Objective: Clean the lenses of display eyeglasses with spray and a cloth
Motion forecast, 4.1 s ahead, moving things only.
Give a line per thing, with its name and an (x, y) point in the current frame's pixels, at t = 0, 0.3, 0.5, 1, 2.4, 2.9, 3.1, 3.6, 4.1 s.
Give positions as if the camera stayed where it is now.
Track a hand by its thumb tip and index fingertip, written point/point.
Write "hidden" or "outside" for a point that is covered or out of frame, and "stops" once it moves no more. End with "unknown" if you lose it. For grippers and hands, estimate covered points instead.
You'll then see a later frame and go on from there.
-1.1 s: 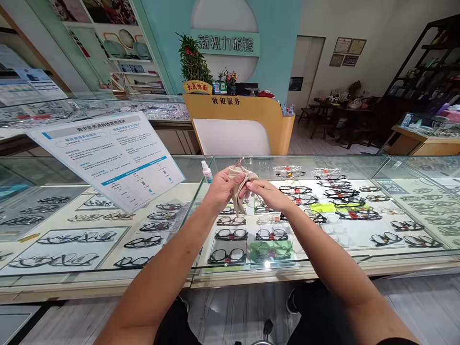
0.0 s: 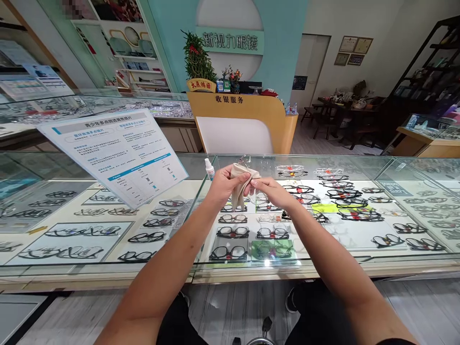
beige cleaning cloth: (239, 184) (239, 187) (238, 185) (239, 182) (250, 188) (249, 194) (249, 194) (248, 192) (250, 191)
clear-framed eyeglasses: (245, 168) (247, 168) (247, 168) (246, 170) (263, 162) (257, 165) (256, 165) (255, 166) (259, 165)
left hand: (253, 174)/(247, 178) (247, 168)/(245, 176) (241, 164)/(244, 177) (247, 179)/(249, 170) (250, 170)/(252, 182) (256, 173)/(252, 187) (256, 173)/(255, 185) (262, 180)/(257, 181) (264, 184)/(261, 180)
right hand: (249, 181)/(247, 197) (248, 183)/(247, 199) (249, 180)/(247, 197) (254, 175)/(248, 192) (267, 161)/(252, 171) (259, 168)/(244, 175) (258, 169)/(242, 175) (257, 169)/(242, 175) (261, 166)/(248, 170)

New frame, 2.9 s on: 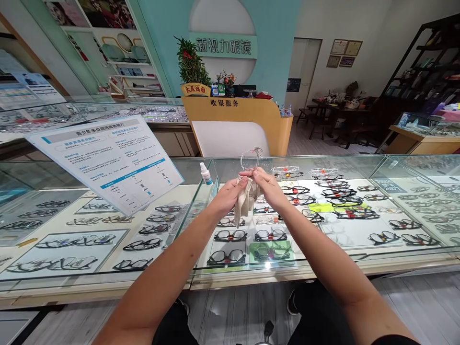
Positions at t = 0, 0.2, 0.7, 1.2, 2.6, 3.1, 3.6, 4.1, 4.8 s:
left hand: (250, 176)/(248, 190) (250, 176)/(250, 188) (257, 182)/(252, 184) (258, 186)/(256, 183) (255, 181)/(254, 178) (253, 181)/(255, 185) (258, 183)/(252, 182) (253, 178)/(252, 179) (253, 177)/(251, 184)

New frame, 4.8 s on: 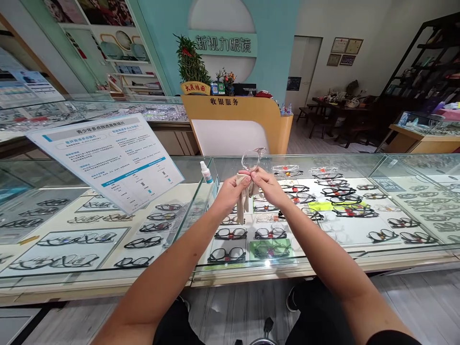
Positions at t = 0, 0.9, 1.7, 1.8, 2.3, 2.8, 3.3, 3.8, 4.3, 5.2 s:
beige cleaning cloth: (242, 196) (242, 191) (230, 187) (233, 190) (217, 187) stops
clear-framed eyeglasses: (251, 167) (252, 165) (267, 159) (266, 159) (253, 171) (255, 175) (249, 110) (245, 109) (254, 104) (258, 113)
left hand: (253, 176)/(251, 183) (252, 175)/(252, 180) (233, 163)/(236, 172) (236, 168)/(236, 175) (252, 186)/(240, 155) (255, 187)/(240, 163) (243, 124)/(211, 93) (242, 121)/(210, 102) (242, 123)/(214, 91) (263, 136)/(220, 84)
right hand: (252, 173)/(240, 182) (253, 169)/(240, 171) (270, 157)/(258, 159) (270, 156)/(259, 161) (259, 173)/(255, 187) (273, 166)/(266, 174) (307, 92)/(300, 121) (267, 126)/(278, 95) (281, 122)/(288, 89) (281, 133)/(283, 110)

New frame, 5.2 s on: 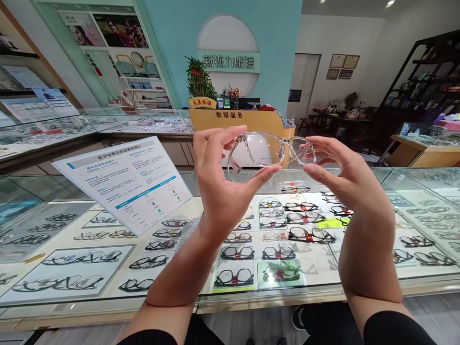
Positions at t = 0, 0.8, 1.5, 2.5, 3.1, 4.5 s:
clear-framed eyeglasses: (279, 150) (287, 146) (284, 140) (279, 146) (280, 134) (267, 142)
left hand: (286, 174)/(248, 130) (281, 174)/(250, 126) (268, 164)/(244, 125) (282, 172)/(251, 130) (272, 156)/(241, 112) (267, 160)/(221, 120)
right hand: (300, 167)/(300, 142) (307, 165)/(315, 133) (311, 160)/(320, 125) (293, 163)/(299, 139) (290, 151)/(315, 119) (312, 139)/(300, 125)

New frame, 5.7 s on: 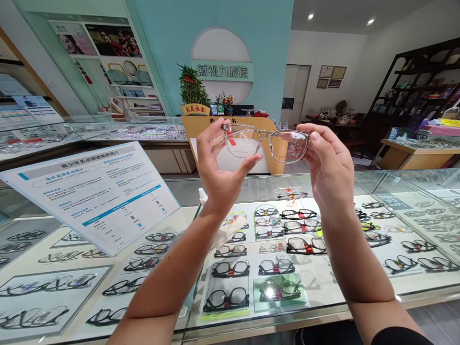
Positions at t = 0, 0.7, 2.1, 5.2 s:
clear-framed eyeglasses: (266, 143) (276, 157) (273, 144) hidden
dark-framed eyeglasses with orange tag: (292, 196) (292, 196) hidden (283, 170)
left hand: (266, 162)/(224, 119) (277, 176)/(254, 131) (273, 156)/(271, 158) (286, 172)/(279, 172)
right hand: (309, 134)/(291, 123) (277, 158)/(278, 162) (276, 155)/(268, 154) (339, 192)/(351, 203)

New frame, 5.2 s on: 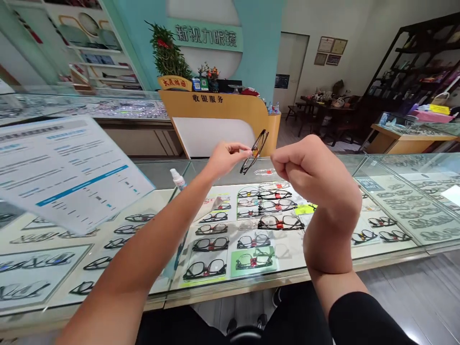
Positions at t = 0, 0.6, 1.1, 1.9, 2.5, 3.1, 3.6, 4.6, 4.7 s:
dark-framed eyeglasses with orange tag: (254, 151) (218, 180) (222, 185) (226, 188) (223, 185) (215, 181) (220, 186) (228, 190) (229, 190)
left hand: (255, 154)/(250, 154) (217, 182)/(216, 182) (221, 187)/(225, 186) (225, 192)/(225, 192) (222, 187)/(223, 189) (216, 181)/(217, 185) (221, 186)/(221, 188) (229, 194)/(228, 194) (229, 194)/(229, 195)
right hand: (290, 172)/(295, 183) (234, 188)/(232, 189) (228, 190)/(234, 195) (228, 197)/(233, 200) (253, 176)/(253, 174) (247, 183)/(249, 193) (250, 178)/(249, 181) (230, 195)/(234, 196) (232, 195)/(235, 197)

